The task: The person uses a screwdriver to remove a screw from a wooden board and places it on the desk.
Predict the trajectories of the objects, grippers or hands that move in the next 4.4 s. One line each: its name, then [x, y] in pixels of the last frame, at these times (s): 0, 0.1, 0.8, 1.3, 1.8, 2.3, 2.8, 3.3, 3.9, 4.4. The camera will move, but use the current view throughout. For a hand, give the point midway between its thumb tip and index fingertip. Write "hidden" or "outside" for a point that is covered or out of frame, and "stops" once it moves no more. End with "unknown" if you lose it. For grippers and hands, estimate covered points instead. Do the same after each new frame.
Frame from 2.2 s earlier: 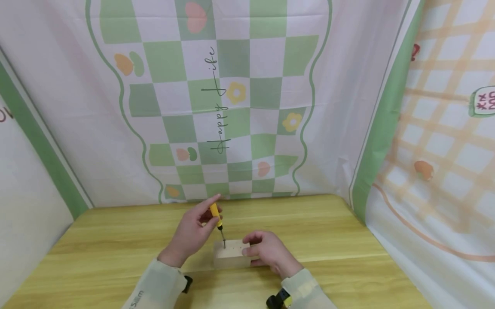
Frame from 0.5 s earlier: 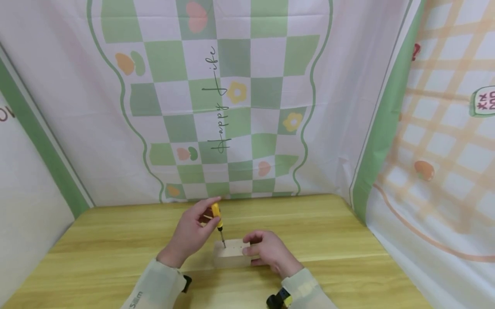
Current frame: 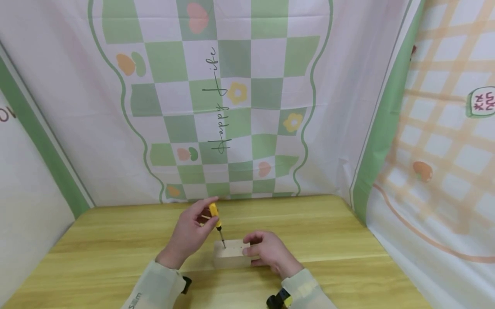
yellow-handled screwdriver: [217, 221] [216, 221] [203, 219] [180, 250] [182, 261] [181, 263] [179, 265] [182, 262] [189, 261] [189, 261]
small metal screw: [224, 245] [224, 245] [218, 246] [196, 260] stops
left hand: [230, 209] [229, 208] [211, 201] [191, 231] [195, 243] [195, 245] [193, 246] [195, 244] [194, 242] [190, 248]

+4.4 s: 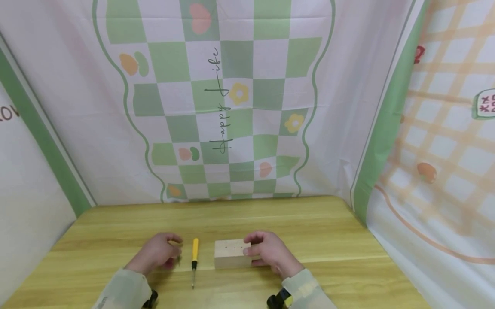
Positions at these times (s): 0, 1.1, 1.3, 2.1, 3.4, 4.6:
small metal screw: [179, 258] hidden hidden hidden [225, 292] [236, 302]
left hand: [191, 247] [191, 255] [189, 257] [192, 252] [236, 279] [232, 277]

